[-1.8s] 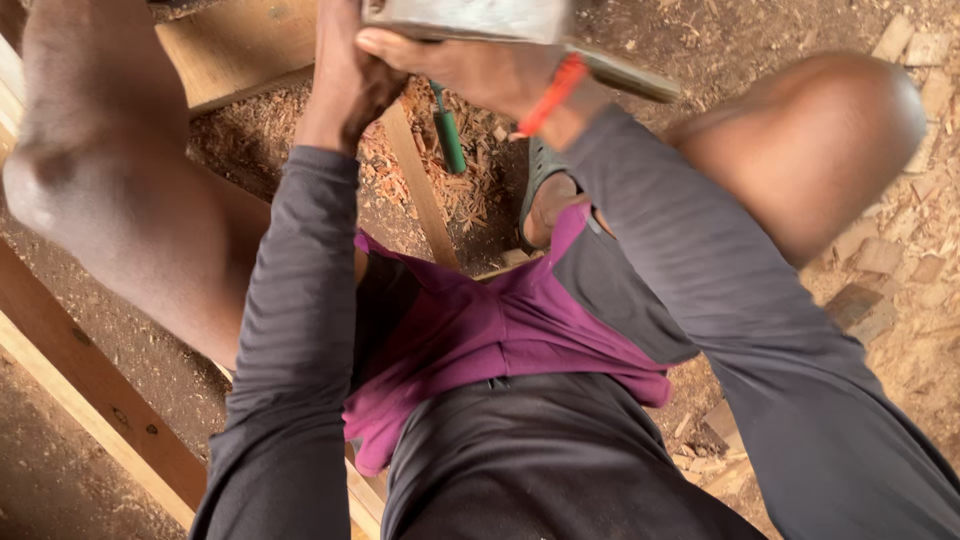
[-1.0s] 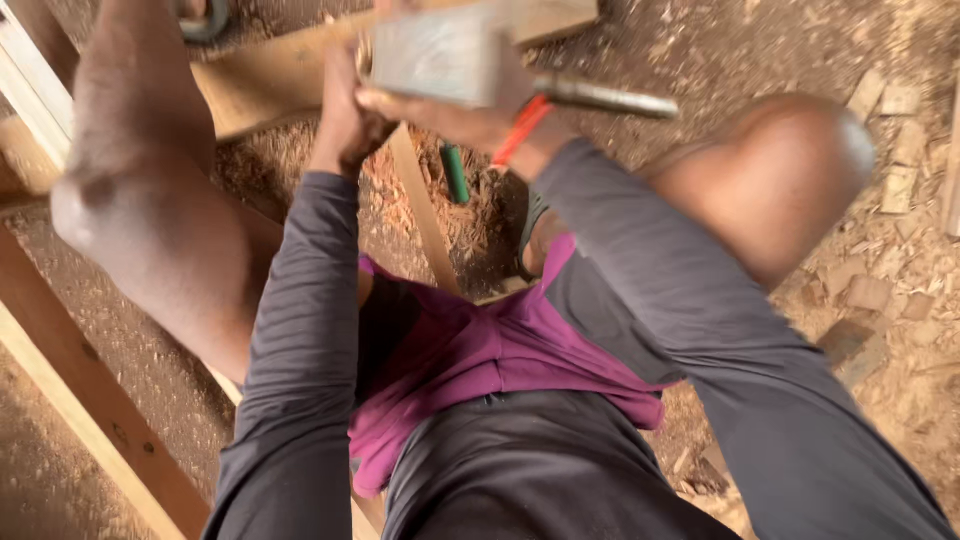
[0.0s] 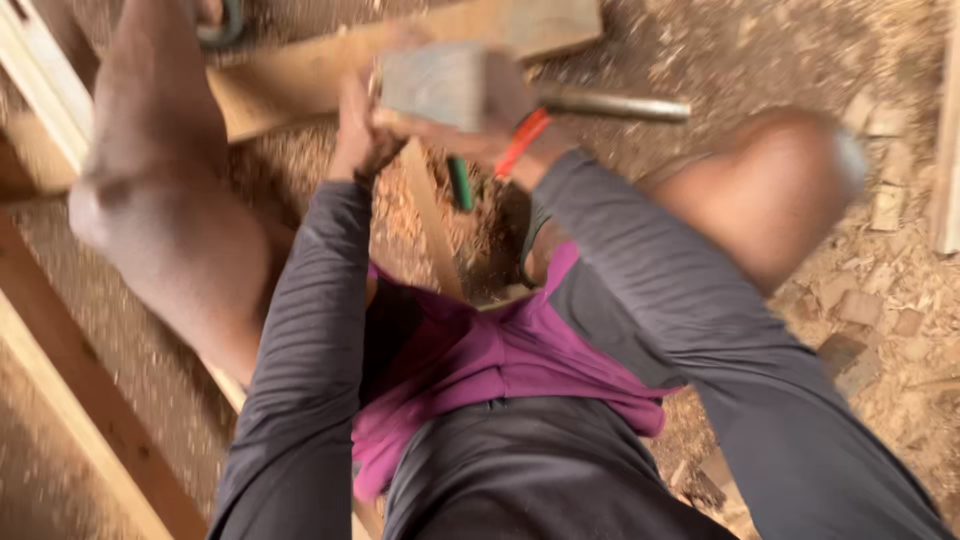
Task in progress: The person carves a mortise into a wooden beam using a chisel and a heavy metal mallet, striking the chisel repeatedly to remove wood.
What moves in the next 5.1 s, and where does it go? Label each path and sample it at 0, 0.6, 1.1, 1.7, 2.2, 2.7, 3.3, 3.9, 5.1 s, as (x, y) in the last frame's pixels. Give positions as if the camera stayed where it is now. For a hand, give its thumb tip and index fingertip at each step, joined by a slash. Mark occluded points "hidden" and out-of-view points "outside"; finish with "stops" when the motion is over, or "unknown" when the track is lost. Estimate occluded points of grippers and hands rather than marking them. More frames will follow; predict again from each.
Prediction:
heavy metal mallet with long handle: (438, 87) (444, 113) (466, 134) (462, 80) (558, 86) (585, 89) (584, 79) (589, 90) (572, 95)
narrow chisel with bright green handle: hidden hidden hidden (377, 85) (368, 120) (336, 154) stops
wide chisel with dark green handle: (459, 177) (459, 177) (459, 177) (459, 177) (459, 177) (459, 177) (444, 134) outside outside
left hand: (390, 106)/(386, 78) (437, 120)/(405, 83) (423, 141)/(383, 97) (420, 89)/(410, 77) (386, 133)/(402, 107) (404, 175)/(422, 150) (469, 236)/(467, 223) (419, 61)/(403, 15) (422, 120)/(417, 102)
right hand: (383, 139)/(386, 84) (388, 146)/(385, 90) (379, 165)/(388, 109) (387, 133)/(392, 49) (491, 63)/(496, 48) (535, 64)/(551, 38) (539, 59)/(549, 43) (538, 69)/(554, 50) (524, 80)/(537, 59)

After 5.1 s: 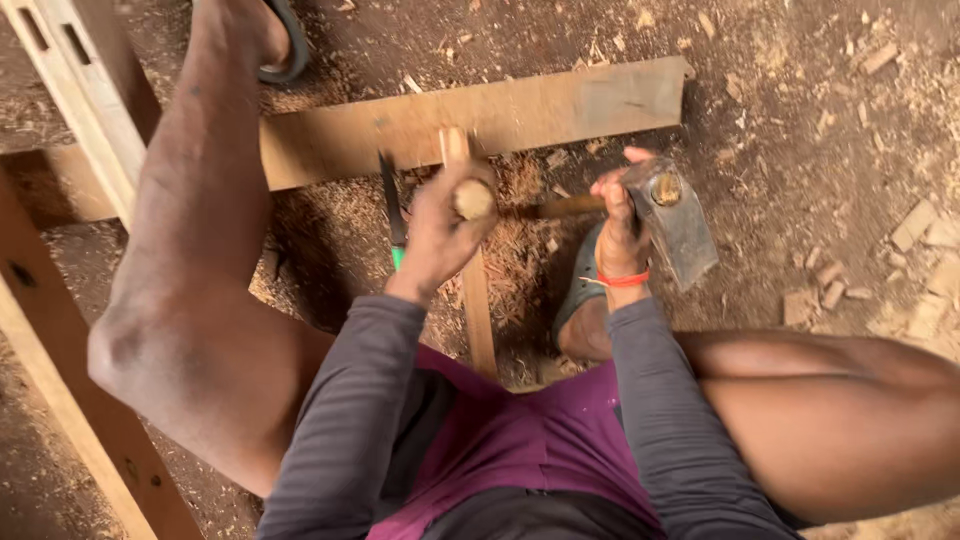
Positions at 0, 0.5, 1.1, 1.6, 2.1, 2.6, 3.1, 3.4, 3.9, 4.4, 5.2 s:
heavy metal mallet with long handle: (667, 218) (667, 225) (661, 224) (661, 221) (658, 231) (646, 239) (652, 250) (649, 249) (646, 242) (639, 243) (588, 216)
wide chisel with dark green handle: (473, 197) (479, 169) (441, 137) (430, 118) (493, 107) (877, 259) outside outside outside outside hidden
left hand: (496, 216)/(495, 200) (490, 208)/(491, 187) (485, 186)/(469, 166) (474, 169)/(459, 148) (456, 157)/(441, 137) (533, 162)/(510, 134) (561, 177)/(539, 147) (553, 173)/(535, 134) (544, 169)/(521, 123) (536, 165)/(514, 140) (483, 152)/(473, 133)
right hand: (618, 194)/(634, 161) (612, 196)/(631, 162) (599, 198)/(620, 162) (600, 197)/(622, 159) (594, 201)/(616, 164) (582, 210)/(609, 169) (598, 227)/(613, 184) (598, 224)/(616, 182) (585, 219)/(606, 178) (575, 221)/(599, 178) (486, 231)/(499, 193)

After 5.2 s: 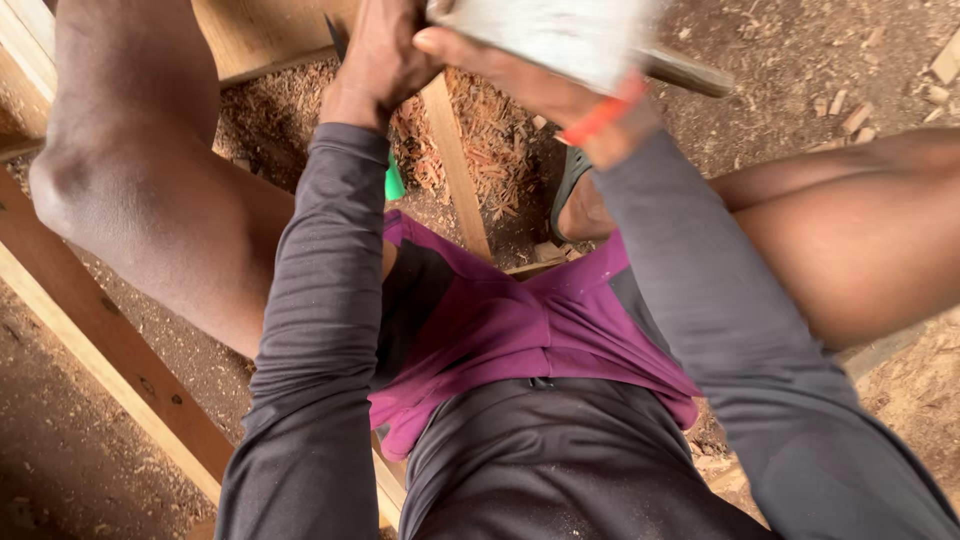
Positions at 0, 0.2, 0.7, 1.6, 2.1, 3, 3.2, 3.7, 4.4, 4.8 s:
heavy metal mallet with long handle: (555, 33) (533, 37) (471, 46) (506, 16) (454, 42) (515, 34) (570, 35) (572, 50) (439, 27) (428, 44)
wide chisel with dark green handle: hidden hidden hidden hidden hidden (337, 13) outside hidden hidden hidden
left hand: (445, 24)/(432, 2) (455, 39)/outside (420, 54)/outside (430, 49)/(392, 12) (428, 44)/outside (394, 23)/outside (444, 28)/outside (420, 25)/outside (386, 31)/outside (391, 46)/(369, 9)
right hand: (441, 65)/(454, 28) (407, 73)/(418, 43) (406, 100)/outside (407, 78)/outside (396, 102)/outside (421, 97)/outside (439, 62)/(420, 16) (420, 50)/(422, 31) (376, 85)/outside (377, 102)/outside

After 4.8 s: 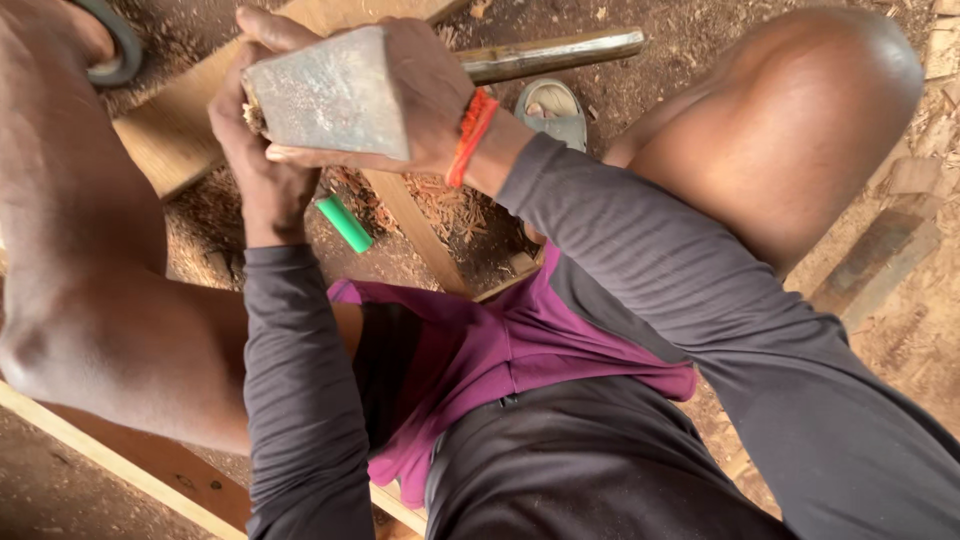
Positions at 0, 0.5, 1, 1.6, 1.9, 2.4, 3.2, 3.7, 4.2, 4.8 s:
heavy metal mallet with long handle: (338, 94) (373, 85) (492, 2) (495, 19) (506, 24) (443, 63) (315, 93) (361, 86) (349, 81) (388, 42)
wide chisel with dark green handle: hidden hidden (258, 76) (263, 89) (268, 90) (268, 97) hidden hidden hidden (279, 87)
left hand: (314, 99)/(286, 70) (329, 101)/(325, 77) (319, 70)/(290, 67) (312, 64)/(272, 72) (318, 67)/(286, 74) (312, 66)/(287, 78) (339, 100)/(321, 72) (348, 100)/(325, 65) (363, 77)/(319, 36) (311, 84)/(315, 77)
right hand: (304, 162)/(275, 20) (335, 162)/(306, 41) (375, 139)/(336, 74) (386, 115)/outside (391, 120)/outside (314, 170)/outside (250, 176)/(250, 125) (280, 174)/(268, 116) (310, 160)/(313, 78) (287, 156)/(306, 107)

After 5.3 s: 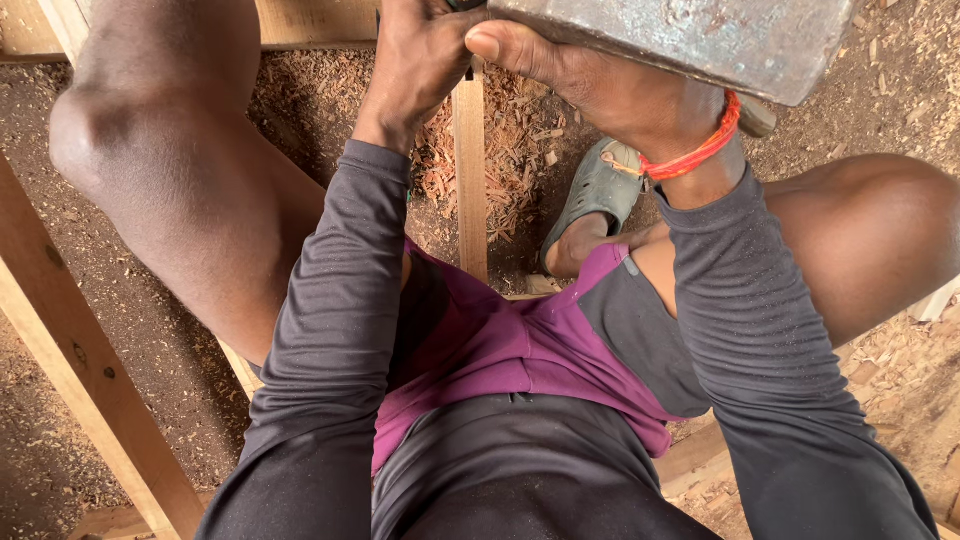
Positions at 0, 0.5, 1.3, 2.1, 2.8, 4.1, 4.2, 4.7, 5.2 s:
heavy metal mallet with long handle: (682, 36) (651, 30) (600, 20) (599, 5) (631, 24) (903, 50) (894, 87) outside (871, 323)
wide chisel with dark green handle: hidden hidden (481, 3) hidden hidden (565, 104) (556, 78) (513, 114) (513, 114)
left hand: (490, 8)/(491, 3) (485, 27)/(483, 38) (519, 31)/outside (523, 42)/(506, 16) (523, 43)/(520, 10) (596, 202)/(609, 201) (564, 185)/(594, 181) (499, 130)/(493, 66) (496, 209)/(491, 141)

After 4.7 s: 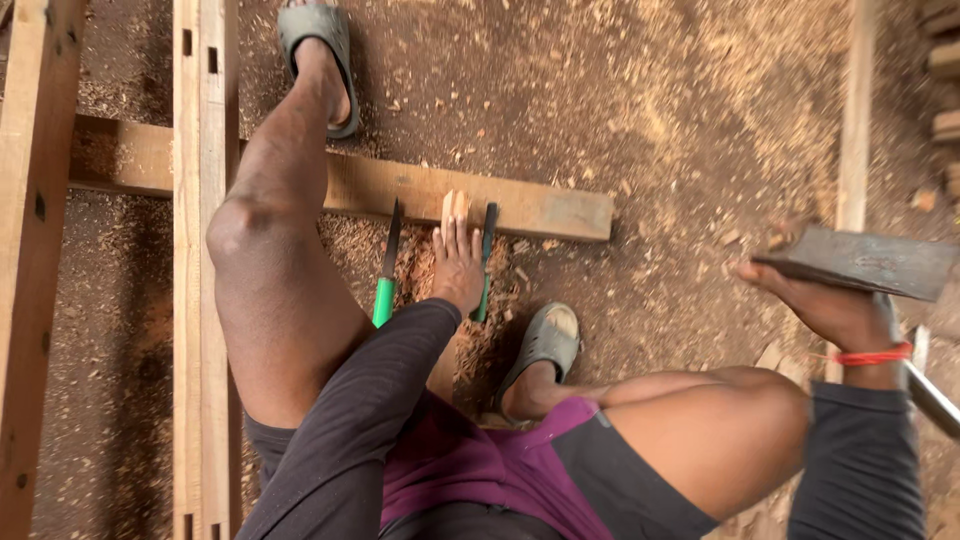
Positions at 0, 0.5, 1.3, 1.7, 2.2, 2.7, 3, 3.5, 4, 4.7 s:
heavy metal mallet with long handle: (858, 267) (767, 436) (680, 433) (693, 449) (691, 485) (578, 391) (618, 448) (618, 470) stops
left hand: (474, 268)/(473, 228) (469, 326)/(469, 274) (479, 341)/(471, 309) (482, 322)/(471, 299) (475, 217)/(448, 171) (464, 192)/(460, 191) (461, 197)/(460, 197) (460, 214)/(461, 215) (456, 212)/(463, 205) (461, 218)/(454, 208)
right hand: (739, 281)/(760, 265) (670, 375)/(690, 364) (587, 389)/(599, 378) (559, 392)/(571, 384) (576, 400)/(589, 400) (557, 411)/(570, 418) (522, 396)/(534, 403) (495, 378)/(505, 387) (492, 386)/(500, 394) (490, 395)/(494, 400)

